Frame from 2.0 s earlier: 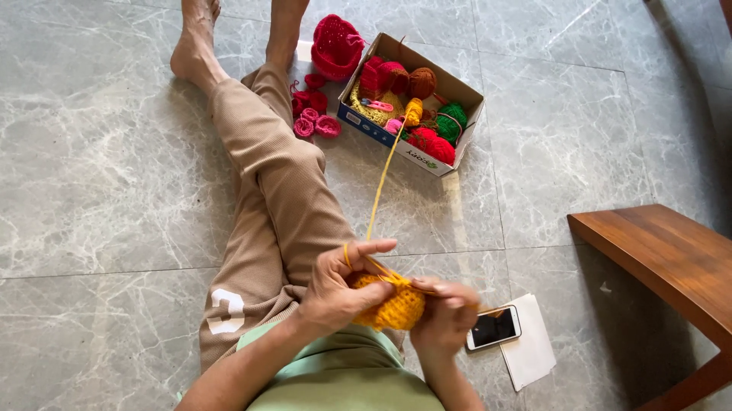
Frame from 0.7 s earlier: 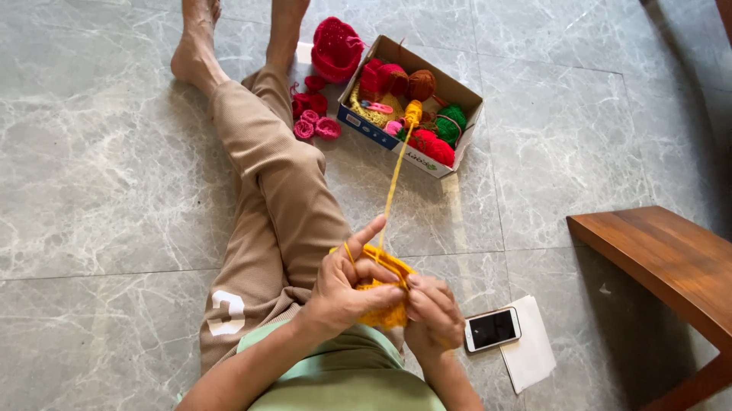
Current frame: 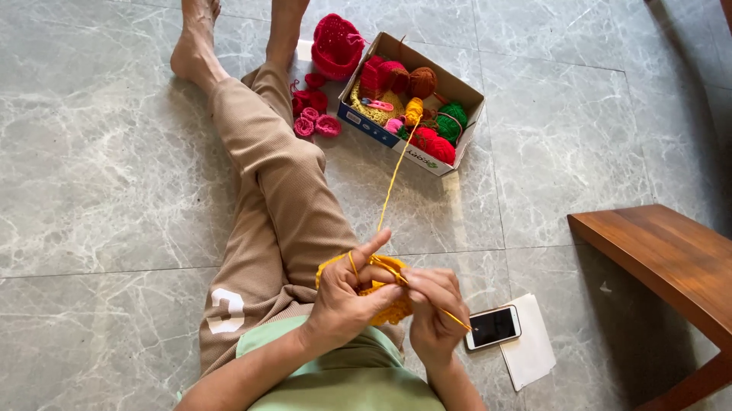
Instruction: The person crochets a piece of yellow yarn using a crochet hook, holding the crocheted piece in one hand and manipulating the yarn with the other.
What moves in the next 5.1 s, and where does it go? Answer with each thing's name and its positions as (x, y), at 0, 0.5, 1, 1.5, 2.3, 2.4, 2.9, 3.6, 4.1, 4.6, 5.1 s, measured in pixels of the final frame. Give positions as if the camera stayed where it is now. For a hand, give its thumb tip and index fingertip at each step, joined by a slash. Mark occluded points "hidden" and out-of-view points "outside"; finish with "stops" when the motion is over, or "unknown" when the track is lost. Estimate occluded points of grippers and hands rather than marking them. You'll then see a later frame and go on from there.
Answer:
yellow crocheted piece: (380, 295) (371, 322) (374, 312) (380, 314) (394, 323) (391, 330) (389, 338) (397, 318) (391, 320) (391, 320) (383, 316)
gold crochet hook: (421, 295) (448, 290) (448, 287) (421, 283) (455, 288) (454, 290) (455, 301) (448, 289) (444, 288) (459, 296) (434, 302)
left hand: (395, 294)/(388, 235) (374, 308)/(394, 249) (379, 304)/(394, 258) (389, 305)/(400, 245) (394, 309)/(401, 238) (392, 311)/(403, 242) (383, 314)/(406, 256) (381, 306)/(376, 218) (392, 305)/(402, 235) (383, 304)/(394, 246) (391, 304)/(400, 246)
right hand: (409, 289)/(407, 281) (474, 294)/(454, 286) (474, 288)/(453, 282) (437, 285)/(422, 279) (479, 289)/(461, 286) (477, 289)/(459, 288) (482, 302)/(462, 299) (460, 287)/(444, 287) (438, 292)/(452, 284) (481, 298)/(461, 292) (434, 319)/(432, 316)

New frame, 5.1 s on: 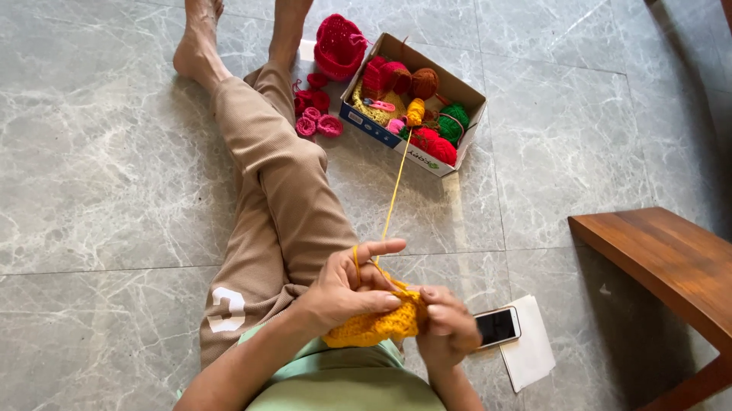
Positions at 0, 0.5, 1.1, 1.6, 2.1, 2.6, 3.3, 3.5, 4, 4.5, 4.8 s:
yellow crocheted piece: (383, 317) (388, 307) (385, 317) (383, 309) (386, 321) (395, 321) (387, 321) (372, 299) (375, 322) (377, 325) (395, 321)
gold crochet hook: (435, 304) (428, 312) (423, 320) (423, 307) (448, 303) (457, 309) (425, 301) (413, 293) (459, 317) (457, 316) (443, 296)
left hand: (392, 306)/(401, 247) (387, 303)/(401, 251) (392, 313)/(370, 212) (392, 311)/(390, 222) (385, 303)/(392, 232) (391, 304)/(397, 243) (404, 305)/(400, 241) (398, 299)/(383, 225) (382, 310)/(394, 231) (384, 320)/(410, 254) (390, 322)/(404, 246)
right hand: (434, 321)/(432, 318) (421, 313)/(422, 308) (422, 334)/(421, 323) (424, 313)/(424, 308) (466, 308)/(451, 300) (463, 313)/(458, 304) (414, 300)/(413, 292) (408, 308)/(412, 304) (465, 333)/(455, 314) (481, 326)/(463, 313) (454, 295)/(446, 294)

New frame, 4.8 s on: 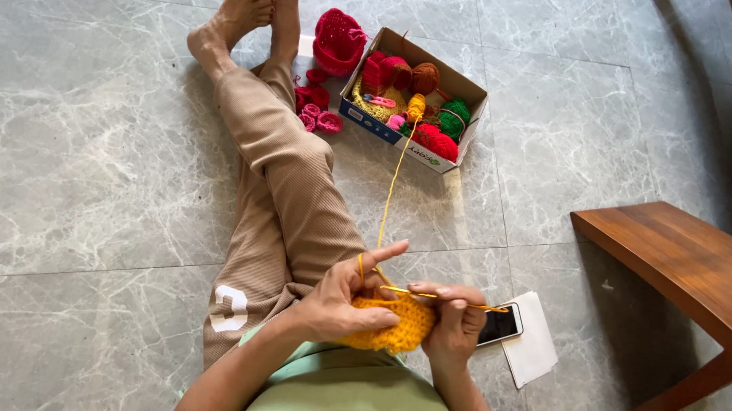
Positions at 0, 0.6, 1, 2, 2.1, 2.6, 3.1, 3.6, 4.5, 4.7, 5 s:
yellow crocheted piece: (396, 323) (395, 319) (399, 317) (389, 313) (387, 312) (388, 319) (386, 323) (390, 310) (373, 339) (376, 344) (377, 325)
gold crochet hook: (444, 298) (447, 293) (452, 305) (427, 316) (422, 314) (422, 312) (455, 319) (433, 313) (456, 309) (452, 302) (453, 301)
left hand: (391, 324)/(404, 248) (385, 309)/(395, 248) (384, 306)/(394, 249) (393, 307)/(399, 238) (394, 307)/(393, 235) (396, 313)/(381, 229) (385, 314)/(384, 227) (396, 315)/(391, 236) (364, 334)/(404, 277) (366, 336)/(406, 282) (385, 329)/(410, 265)
right hand: (455, 297)/(447, 296) (471, 295)/(453, 288) (460, 300)/(453, 301) (422, 315)/(426, 308) (416, 313)/(417, 307) (411, 308)/(410, 301) (454, 327)/(450, 311) (430, 315)/(432, 311) (479, 310)/(460, 305) (474, 299)/(456, 299) (474, 303)/(458, 296)

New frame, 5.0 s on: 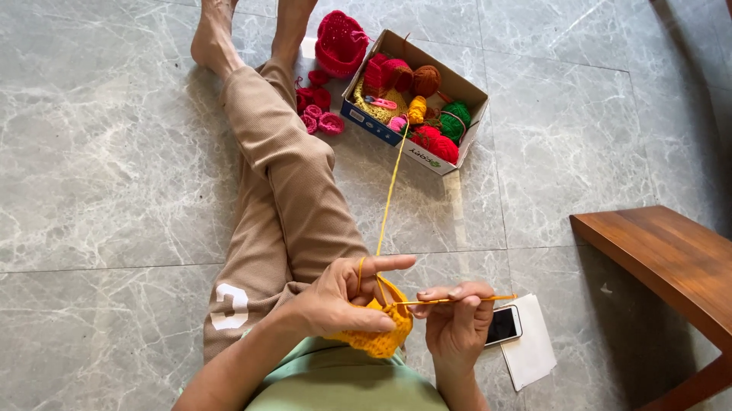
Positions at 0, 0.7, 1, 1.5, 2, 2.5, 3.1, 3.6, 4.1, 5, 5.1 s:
yellow crocheted piece: (377, 324) (398, 315) (397, 309) (395, 321) (383, 312) (393, 306) (376, 294) (373, 295) (391, 316) (375, 325) (382, 317)
gold crochet hook: (453, 300) (451, 293) (445, 316) (461, 302) (435, 318) (440, 311) (422, 308) (421, 306) (452, 310) (460, 309) (446, 301)
left hand: (385, 328)/(411, 264) (383, 315)/(398, 249) (390, 313)/(403, 249) (387, 308)/(401, 256) (393, 309)/(403, 246) (390, 302)/(401, 253) (402, 317)/(385, 226) (396, 311)/(389, 227) (383, 300)/(391, 233) (369, 324)/(399, 272) (384, 319)/(405, 254)
right hand: (475, 303)/(458, 295) (462, 295)/(450, 292) (445, 313)/(449, 314) (482, 305)/(466, 298) (423, 327)/(427, 320) (449, 324)/(445, 311) (422, 322)/(424, 319) (418, 321)/(419, 314) (469, 313)/(459, 307) (486, 311)/(465, 306) (468, 304)/(450, 298)

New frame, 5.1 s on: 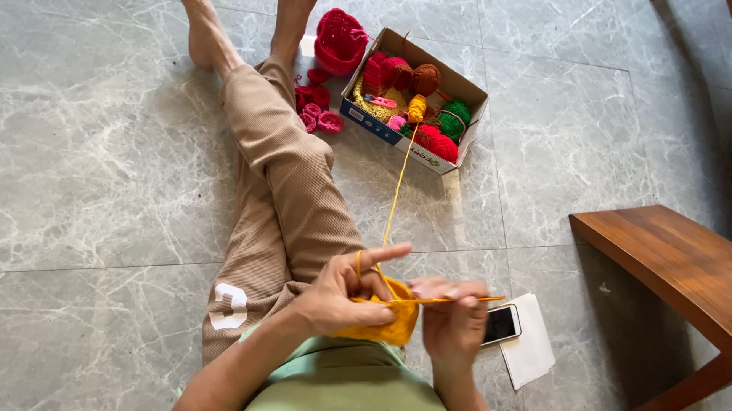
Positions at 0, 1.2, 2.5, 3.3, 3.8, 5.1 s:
yellow crocheted piece: (382, 316) (395, 318) (389, 309) (372, 285) (379, 320) (370, 332)
gold crochet hook: (446, 300) (469, 304) (434, 311) (415, 295) (454, 299) (459, 304)
left hand: (384, 318)/(405, 253) (380, 305)/(392, 250) (393, 306)/(397, 238) (396, 300)/(380, 222) (373, 310)/(392, 249) (373, 327)/(403, 245)
right hand: (468, 303)/(450, 297) (477, 307)/(465, 300) (425, 309)/(424, 301) (405, 293)/(409, 290) (479, 299)/(467, 294) (474, 309)/(458, 301)

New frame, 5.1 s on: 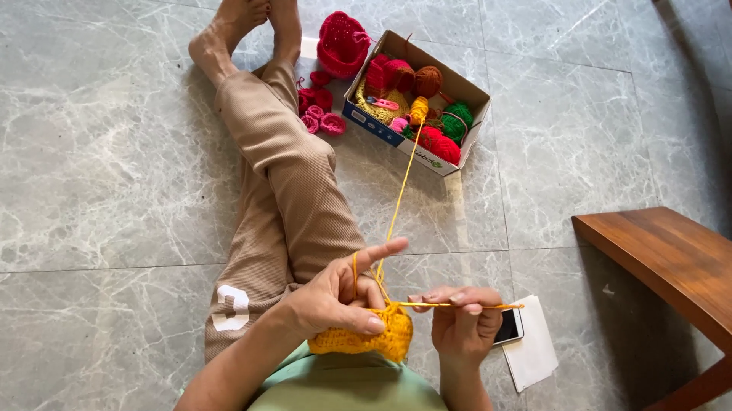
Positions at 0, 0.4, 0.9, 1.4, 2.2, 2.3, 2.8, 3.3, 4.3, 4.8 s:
yellow crocheted piece: (371, 333) (374, 308) (334, 261) (340, 276) (390, 317) (379, 297) (389, 312) (371, 308) (381, 301) (385, 322)
gold crochet hook: (460, 305) (417, 295) (423, 258) (396, 293) (433, 294) (419, 310) (429, 282) (418, 295) (431, 305) (435, 286)
left hand: (373, 328)/(404, 246) (395, 321)/(410, 252) (357, 309)/(391, 256) (346, 305)/(368, 267) (377, 313)/(385, 245) (378, 300)/(386, 249) (372, 276)/(381, 274) (340, 270)/(361, 281) (383, 308)/(338, 220) (380, 314)/(374, 231)
right hand: (475, 310)/(460, 301) (428, 296)/(415, 294) (422, 271)/(411, 265) (385, 300)/(378, 297) (435, 294)/(426, 288) (414, 301)/(412, 294) (449, 283)/(434, 276) (415, 296)/(408, 294) (419, 302)/(414, 293) (458, 283)/(438, 284)

